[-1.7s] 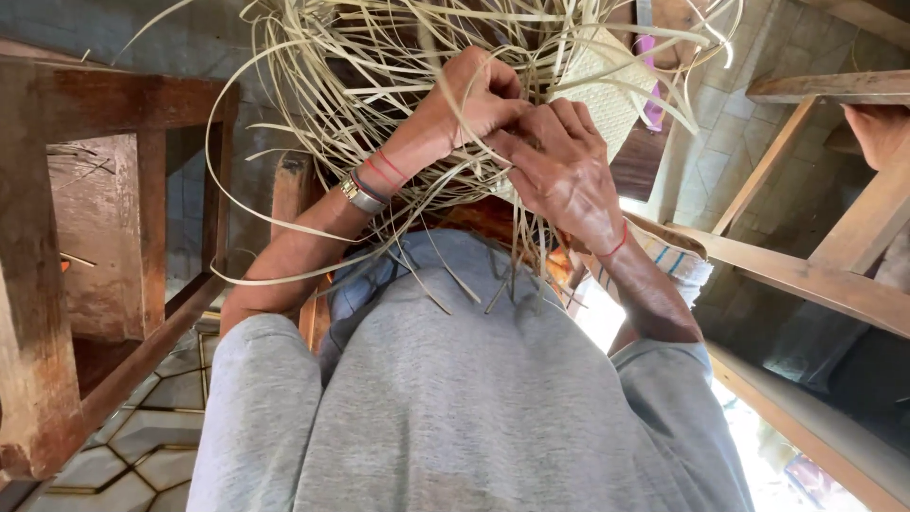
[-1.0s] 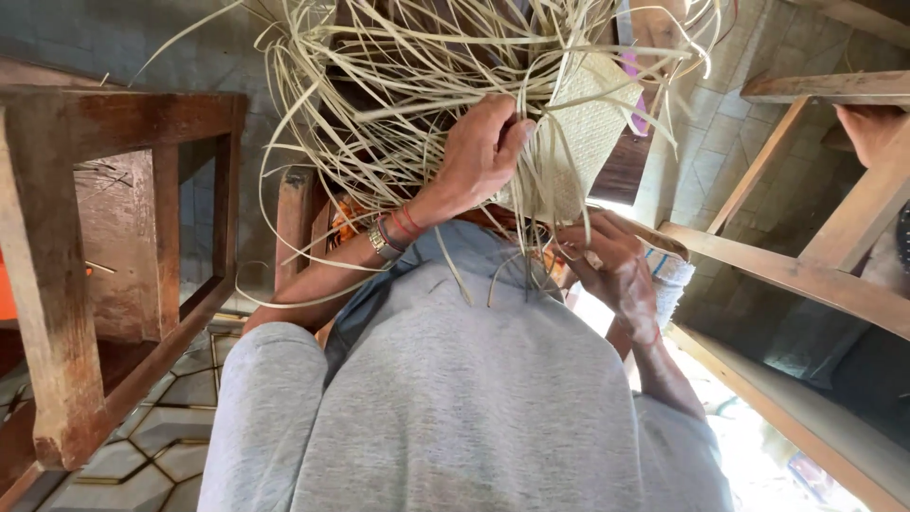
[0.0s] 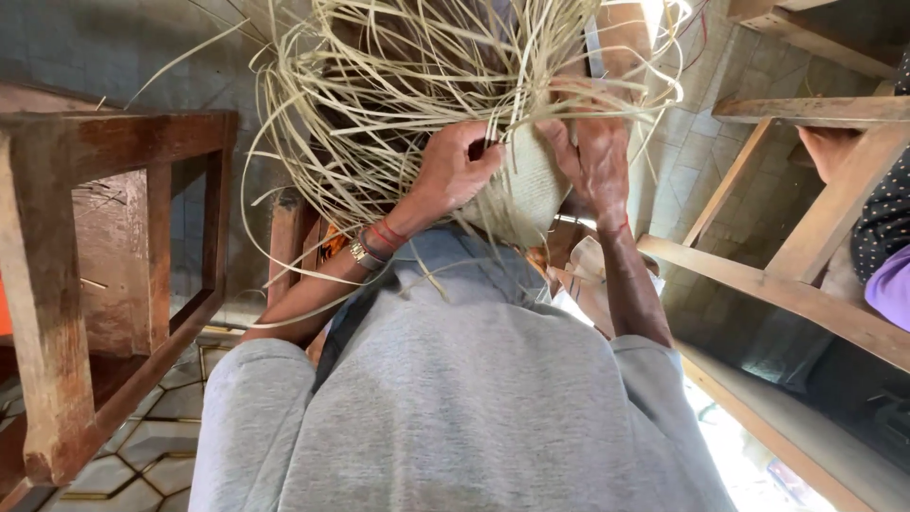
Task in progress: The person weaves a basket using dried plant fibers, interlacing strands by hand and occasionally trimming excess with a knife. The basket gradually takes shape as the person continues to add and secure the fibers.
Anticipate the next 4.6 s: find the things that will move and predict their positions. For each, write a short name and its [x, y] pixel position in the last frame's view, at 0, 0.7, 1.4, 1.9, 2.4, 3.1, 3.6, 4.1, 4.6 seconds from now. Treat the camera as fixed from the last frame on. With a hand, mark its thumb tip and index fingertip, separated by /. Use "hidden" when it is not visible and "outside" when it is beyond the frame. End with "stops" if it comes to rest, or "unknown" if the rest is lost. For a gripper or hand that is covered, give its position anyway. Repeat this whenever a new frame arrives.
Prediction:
knife with purple handle: [594, 68] [594, 68] [594, 68] [594, 68] [594, 68] [594, 68] [594, 68] [594, 68] [628, 97]
left hand: [499, 150]/[498, 162] [487, 150]/[483, 149] [484, 157]/[474, 147] [505, 156]/[500, 161] [502, 137]/[489, 154] [444, 133]/[450, 168] [445, 135]/[454, 162] [462, 169]/[459, 175] [486, 172]/[483, 159]
right hand: [540, 122]/[554, 92] [496, 150]/[490, 134] [482, 159]/[486, 151] [505, 171]/[510, 169] [683, 224]/[692, 237] [443, 281]/[430, 245] [604, 143]/[588, 147] [604, 102]/[627, 95] [625, 122]/[637, 114]

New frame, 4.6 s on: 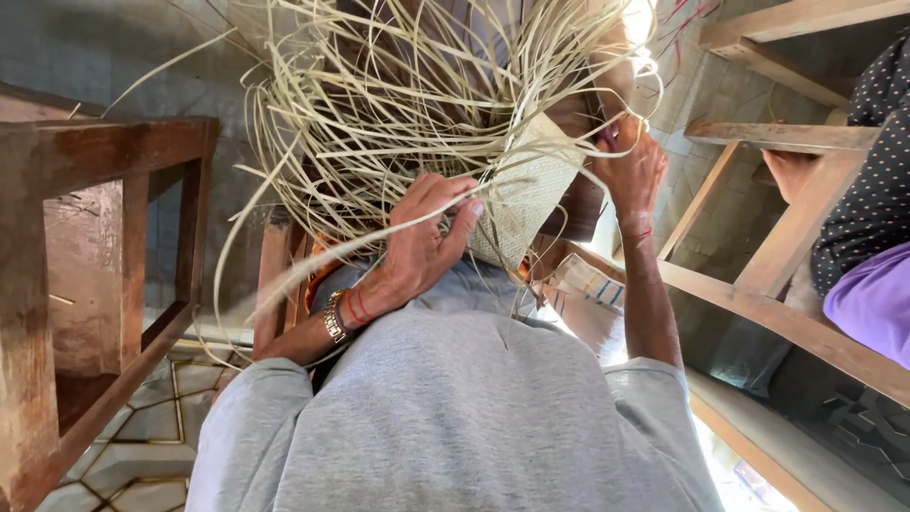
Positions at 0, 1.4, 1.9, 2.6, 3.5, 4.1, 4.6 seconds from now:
knife with purple handle: [609, 122] [654, 248] [541, 173] [542, 166] [693, 187] [691, 189] [749, 261]
left hand: [480, 198]/[477, 185] [484, 171]/[490, 172] [520, 189]/[512, 182] [512, 177]/[510, 180] [550, 194]/[559, 180] [540, 197]/[546, 214] [455, 136]/[452, 151]
right hand: [605, 145]/[616, 138] [631, 260]/[635, 249] [513, 207]/[533, 193] [518, 174]/[525, 190] [655, 201]/[639, 220] [658, 209]/[639, 236] [738, 259]/[739, 264]

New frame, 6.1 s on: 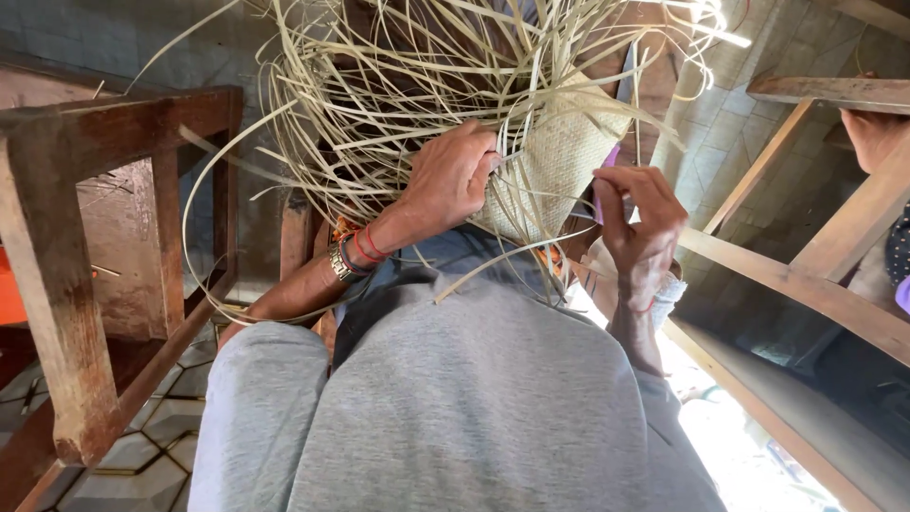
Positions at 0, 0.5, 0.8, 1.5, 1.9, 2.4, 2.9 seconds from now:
left hand: [495, 159]/[482, 171] [486, 162]/[480, 176] [484, 158]/[483, 171] [504, 161]/[496, 164] [500, 165]/[503, 166] [505, 174]/[505, 172] [507, 167]/[504, 174]
right hand: [597, 175]/[595, 170] [522, 168]/[514, 155] [502, 167]/[493, 152] [501, 187]/[500, 186] [506, 190]/[517, 191] [502, 193]/[514, 191] [521, 180]/[514, 191]

